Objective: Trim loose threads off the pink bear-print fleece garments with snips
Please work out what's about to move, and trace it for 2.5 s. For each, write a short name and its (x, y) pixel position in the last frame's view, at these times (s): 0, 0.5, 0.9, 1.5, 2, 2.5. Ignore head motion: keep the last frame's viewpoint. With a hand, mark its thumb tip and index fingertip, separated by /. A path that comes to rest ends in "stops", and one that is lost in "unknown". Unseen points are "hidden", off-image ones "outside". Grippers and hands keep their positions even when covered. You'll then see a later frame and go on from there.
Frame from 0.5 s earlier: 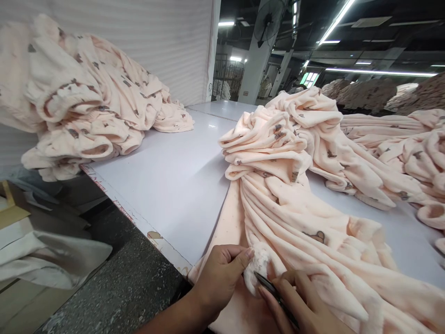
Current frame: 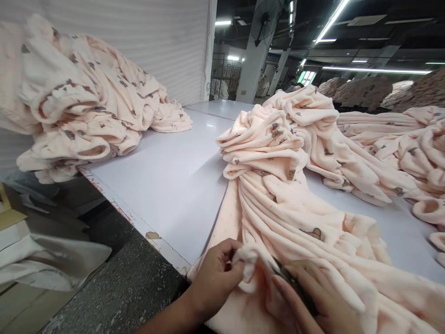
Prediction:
green-handled thread snips: hidden (394, 306) (410, 313) (392, 298) (391, 291) (394, 300)
pink bear-print fleece garment: (285, 249) (300, 263) (309, 270) (298, 274) (307, 273) (300, 274)
left hand: (243, 262)/(246, 259) (284, 327)/(290, 304) (271, 277)/(270, 295) (259, 249)/(261, 253) (270, 273)/(272, 265) outside

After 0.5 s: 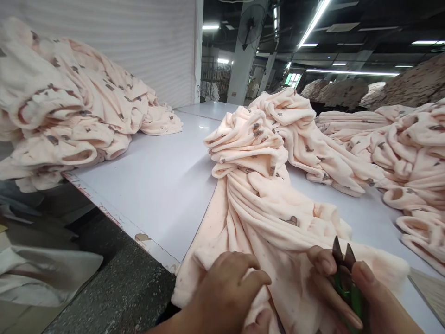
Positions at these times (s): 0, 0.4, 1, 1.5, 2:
green-handled thread snips: (346, 276) (355, 279) (346, 270) (347, 265) (347, 271)
pink bear-print fleece garment: (275, 249) (282, 254) (276, 260) (281, 258) (275, 258)
left hand: (260, 307)/(267, 286) (251, 264)/(251, 281) (244, 241)/(246, 245) (250, 260)/(254, 254) outside
right hand: (349, 259)/(325, 277) (357, 253)/(328, 269) (349, 246)/(321, 256) (345, 239)/(321, 251) (350, 247)/(326, 261)

